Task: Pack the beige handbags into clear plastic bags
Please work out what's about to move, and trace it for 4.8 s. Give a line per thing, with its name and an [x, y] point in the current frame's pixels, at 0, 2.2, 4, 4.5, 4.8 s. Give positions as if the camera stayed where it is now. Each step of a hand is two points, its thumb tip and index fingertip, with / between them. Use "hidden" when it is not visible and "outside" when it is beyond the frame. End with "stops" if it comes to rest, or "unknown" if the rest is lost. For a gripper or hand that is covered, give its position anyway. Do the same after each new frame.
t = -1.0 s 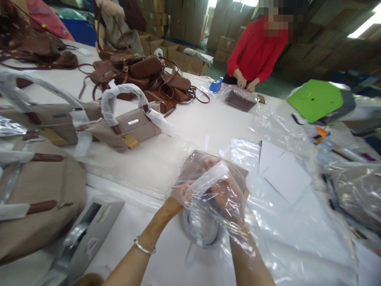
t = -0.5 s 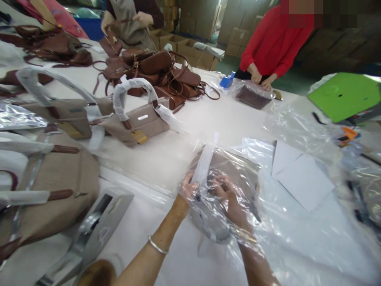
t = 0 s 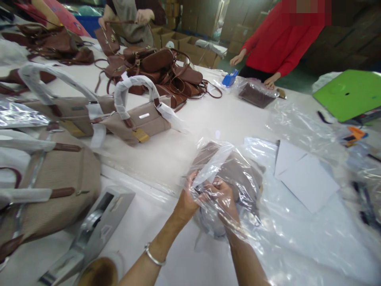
right hand: [205, 181]/[205, 182] [45, 275]/[75, 269] outside [187, 259]/[199, 264] [212, 208]/[215, 216]

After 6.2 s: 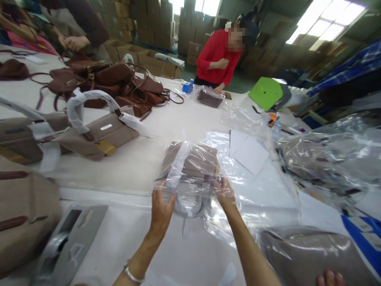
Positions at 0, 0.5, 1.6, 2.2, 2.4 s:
beige handbag with wrapped handles: [189, 165] [188, 163] [195, 160] [192, 185] [193, 197]
clear plastic bag: [189, 172] [189, 167] [194, 172] [195, 168] [197, 182]
left hand: [175, 192]/[168, 182] [179, 182]/[173, 174] [154, 188]/[159, 172] [154, 125]/[157, 128] [156, 151]/[160, 154]
right hand: [216, 179]/[217, 175] [214, 171]/[216, 169] unknown

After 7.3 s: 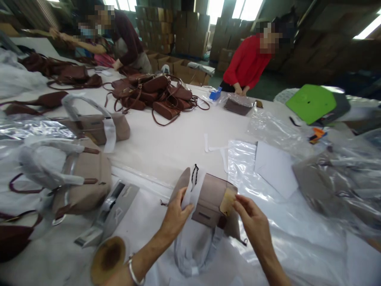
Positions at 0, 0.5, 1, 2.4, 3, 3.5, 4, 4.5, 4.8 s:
beige handbag with wrapped handles: [205, 205] [206, 198] [204, 198] [210, 200] [209, 199] [206, 219] [204, 217] [201, 212] [200, 204]
clear plastic bag: hidden hidden hidden [263, 208] [263, 208] [266, 207] [261, 174] [242, 178] [245, 194]
left hand: [190, 204]/[189, 191] [186, 185]/[187, 177] [189, 190]/[195, 177] [194, 183]/[189, 178] [203, 164]/[203, 171] [194, 184]/[190, 190] [191, 185]/[190, 180] [187, 183]/[184, 182] [201, 166]/[201, 166]
right hand: [234, 201]/[233, 197] [195, 192]/[189, 181] [197, 176]/[196, 178] [192, 179]/[194, 182] [250, 198]/[255, 200] [261, 190]/[263, 199] [243, 140]/[240, 148] [224, 180]/[222, 178] [219, 194]/[220, 197]

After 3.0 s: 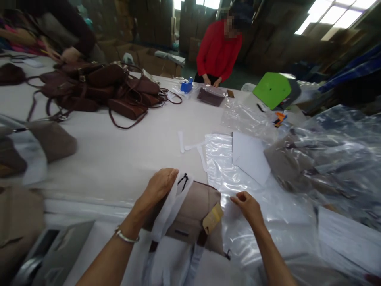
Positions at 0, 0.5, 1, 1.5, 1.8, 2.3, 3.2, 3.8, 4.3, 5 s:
beige handbag with wrapped handles: [188, 214] [186, 240] [184, 238] [180, 232] [175, 227] [170, 227] stops
clear plastic bag: [244, 203] [248, 203] [240, 179] [222, 179] [226, 196] [220, 185] [214, 180] [211, 183] [208, 183] [206, 186]
left hand: [177, 173]/[179, 180] [169, 199]/[164, 208] [164, 203]/[165, 194] [159, 201]/[158, 197] [174, 177]/[175, 174] [196, 180]/[195, 176] [178, 152]/[185, 156] [184, 150]/[182, 155] [179, 156]/[168, 165] [158, 146]/[164, 146]
right hand: [232, 195]/[236, 196] [241, 186]/[244, 194] [217, 138]/[215, 147] [203, 186]/[201, 182] [200, 202]/[201, 204] [196, 162]/[195, 170] [209, 142]/[208, 147] [205, 143]/[203, 135] [195, 153]/[199, 159] [201, 164]/[201, 159]

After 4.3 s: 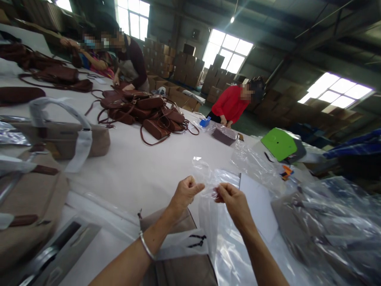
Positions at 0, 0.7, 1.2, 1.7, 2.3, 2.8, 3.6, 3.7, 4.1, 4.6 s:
beige handbag with wrapped handles: [179, 253] [179, 253] [179, 253] [179, 255] [174, 265] outside outside outside [164, 283] [163, 272]
clear plastic bag: [226, 214] [221, 219] [237, 225] [221, 228] [208, 225] [194, 260] [196, 238] [196, 239] [194, 234] [189, 236]
left hand: [202, 183]/[189, 188] [182, 170]/[187, 171] [189, 159]/[188, 160] [182, 199]/[184, 205] [173, 200]/[173, 206] [130, 270]/outside [163, 259]/[165, 269] [161, 285]/outside [160, 243]/[160, 260] [155, 251]/[147, 260]
right hand: [217, 185]/[217, 191] [218, 196]/[218, 192] unknown

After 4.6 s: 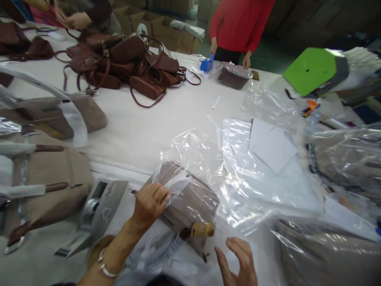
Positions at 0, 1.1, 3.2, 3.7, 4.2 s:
beige handbag with wrapped handles: [182, 203] [174, 213] [184, 252] [193, 240] [188, 223]
clear plastic bag: [199, 179] [192, 187] [200, 218] [195, 228] [190, 218]
left hand: [171, 192]/[166, 198] [164, 201]/[165, 201] [143, 232]/[143, 237] unknown
right hand: [218, 247]/[224, 243] [211, 228]/[219, 224] unknown

